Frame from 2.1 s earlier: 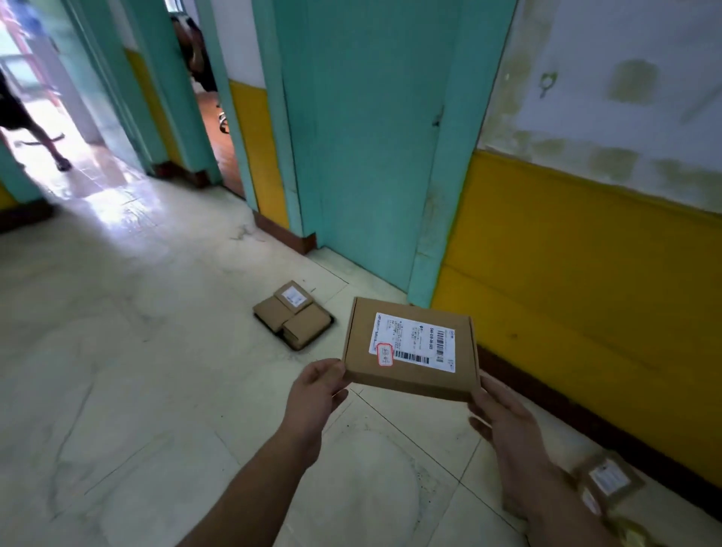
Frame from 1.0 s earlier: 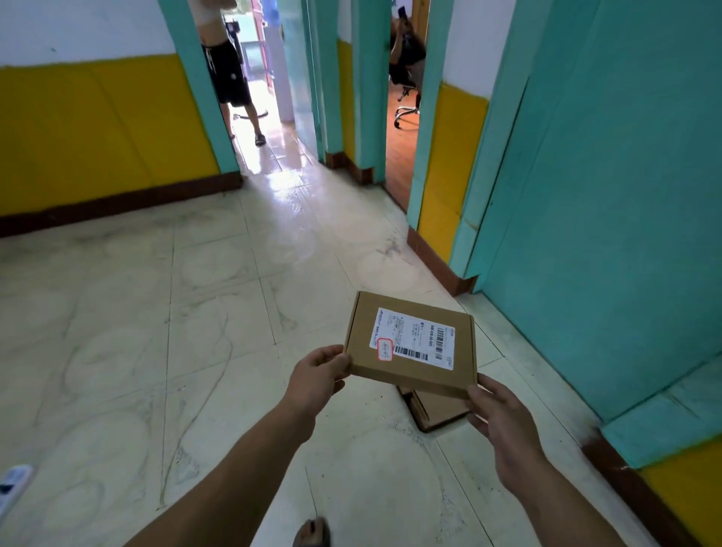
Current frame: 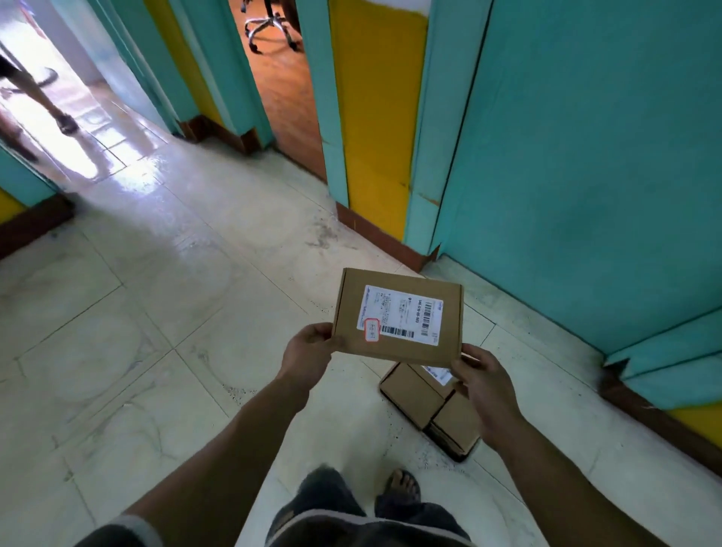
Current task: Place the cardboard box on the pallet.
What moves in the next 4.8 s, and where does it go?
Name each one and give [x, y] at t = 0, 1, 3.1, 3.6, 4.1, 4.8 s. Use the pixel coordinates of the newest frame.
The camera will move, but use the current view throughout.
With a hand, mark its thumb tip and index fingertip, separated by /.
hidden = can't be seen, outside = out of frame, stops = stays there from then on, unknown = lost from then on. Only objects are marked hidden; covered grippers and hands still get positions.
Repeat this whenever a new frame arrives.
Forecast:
flat cardboard box with white label and red sticker: [398, 317] [417, 328] [415, 390] [415, 390] [415, 390] hidden
left hand: [337, 340]/[338, 329] [381, 320]/[391, 318] [427, 347]/[432, 347] [543, 324]/[551, 327] outside outside
right hand: [454, 362]/[455, 345] [430, 370]/[430, 359] [455, 394]/[461, 396] [574, 403]/[587, 407] outside unknown

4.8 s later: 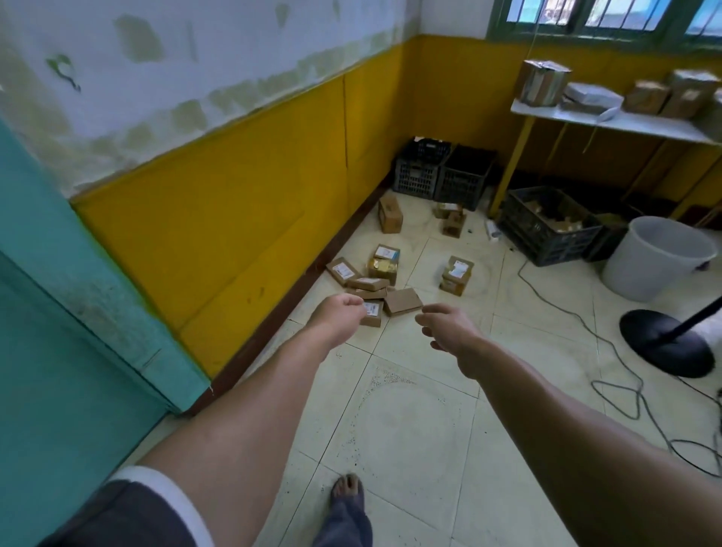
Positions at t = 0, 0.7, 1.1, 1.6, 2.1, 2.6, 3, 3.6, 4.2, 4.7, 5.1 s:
flat cardboard box with white label and red sticker: [367, 283] [367, 283] [367, 283] [367, 283] [367, 283] [369, 283] [368, 287] [373, 268] [376, 219] [371, 204] [369, 192]
left hand: [364, 306]/[363, 298] [382, 218]/[383, 217] [377, 198]/[376, 201] [354, 200]/[353, 204] [358, 242]/[356, 245] [361, 268]/[354, 270] [358, 275]/[354, 277] [355, 262]/[353, 261] [364, 221]/[358, 220] [359, 206]/[353, 204] [362, 198]/[352, 197]
right hand: [417, 319]/[419, 310] [420, 220]/[421, 222] [411, 196]/[410, 199] [383, 203]/[384, 207] [381, 249]/[385, 252] [377, 277]/[381, 283] [376, 278]/[379, 285] [387, 260]/[392, 261] [398, 207]/[398, 207] [397, 190]/[396, 190] [400, 175]/[396, 175]

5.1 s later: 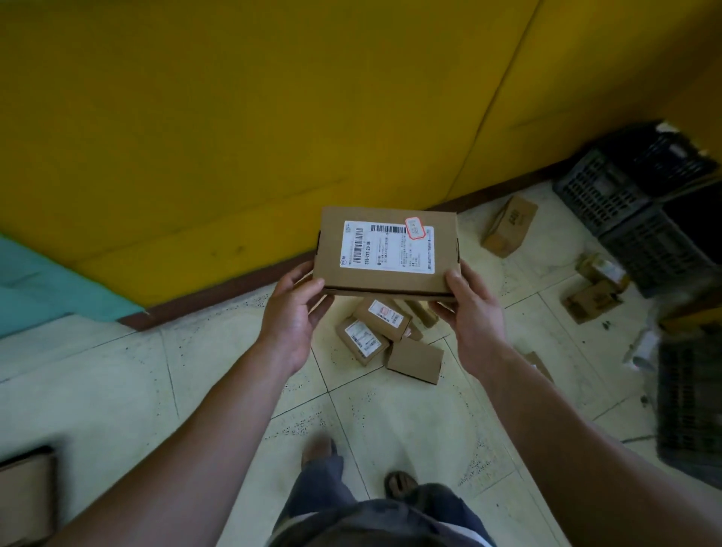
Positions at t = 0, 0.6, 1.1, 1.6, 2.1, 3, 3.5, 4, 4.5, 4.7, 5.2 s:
flat cardboard box with white label and red sticker: [388, 250] [296, 390] outside outside outside outside outside outside stops
left hand: [322, 283]/[316, 262] [229, 537]/[208, 501] outside unknown
right hand: [449, 276]/[455, 260] [392, 386]/[383, 350] outside outside outside outside outside outside outside outside outside

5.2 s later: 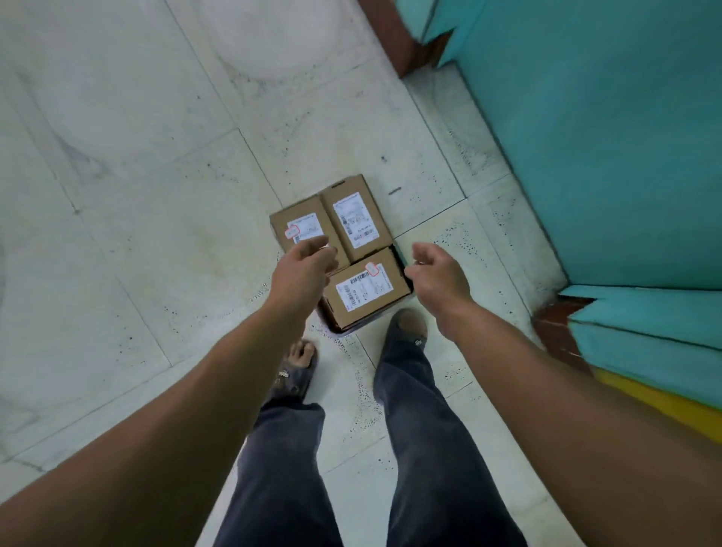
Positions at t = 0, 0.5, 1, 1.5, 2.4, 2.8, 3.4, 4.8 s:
left hand: [330, 251]/[330, 240] [610, 435]/[643, 389] unknown
right hand: [411, 265]/[412, 242] outside unknown

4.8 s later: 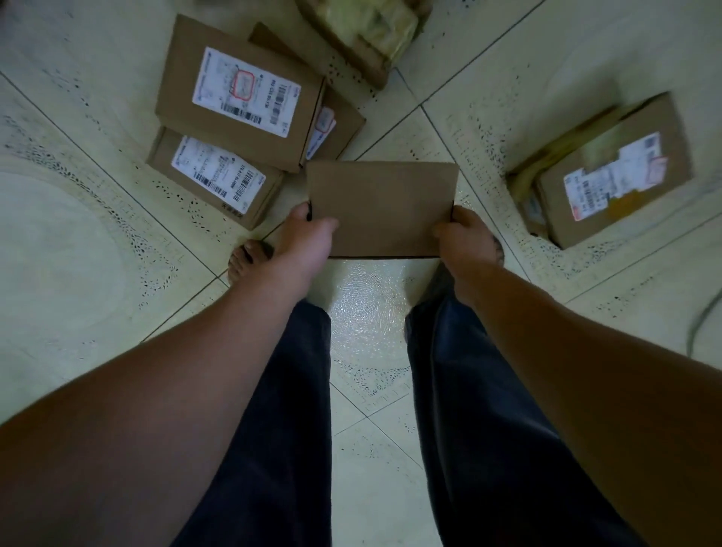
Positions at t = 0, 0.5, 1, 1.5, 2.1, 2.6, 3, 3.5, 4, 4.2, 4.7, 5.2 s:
plain flat cardboard box: [382, 209] [436, 100] hidden hidden hidden hidden hidden hidden outside outside outside outside
left hand: [336, 221]/[331, 208] [248, 117]/[226, 35] unknown
right hand: [440, 236]/[431, 216] [627, 165]/[628, 93] unknown

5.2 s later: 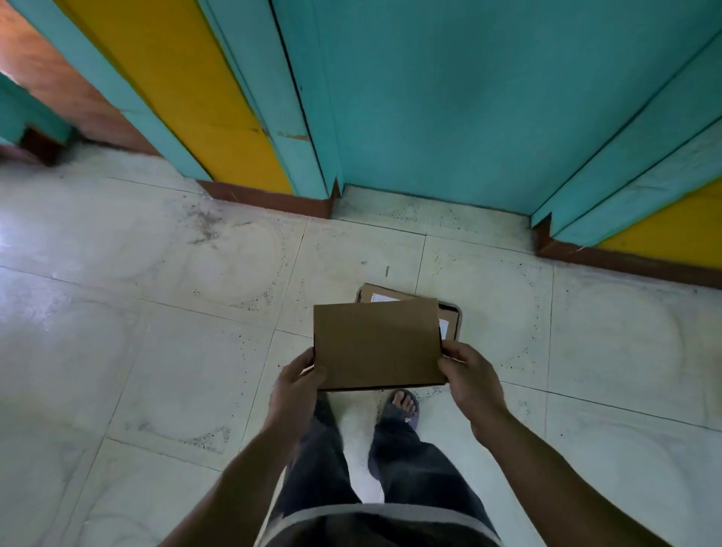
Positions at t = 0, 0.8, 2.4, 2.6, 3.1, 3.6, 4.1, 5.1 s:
plain flat cardboard box: [378, 344] [377, 290] [389, 307] [389, 307] [389, 307] hidden hidden hidden
left hand: [321, 368]/[328, 346] [349, 300]/[357, 291] unknown
right hand: [443, 354]/[435, 341] [404, 309]/[401, 302] [421, 341]/[427, 335] [433, 344]/[440, 337] [501, 450]/[506, 436] outside outside outside

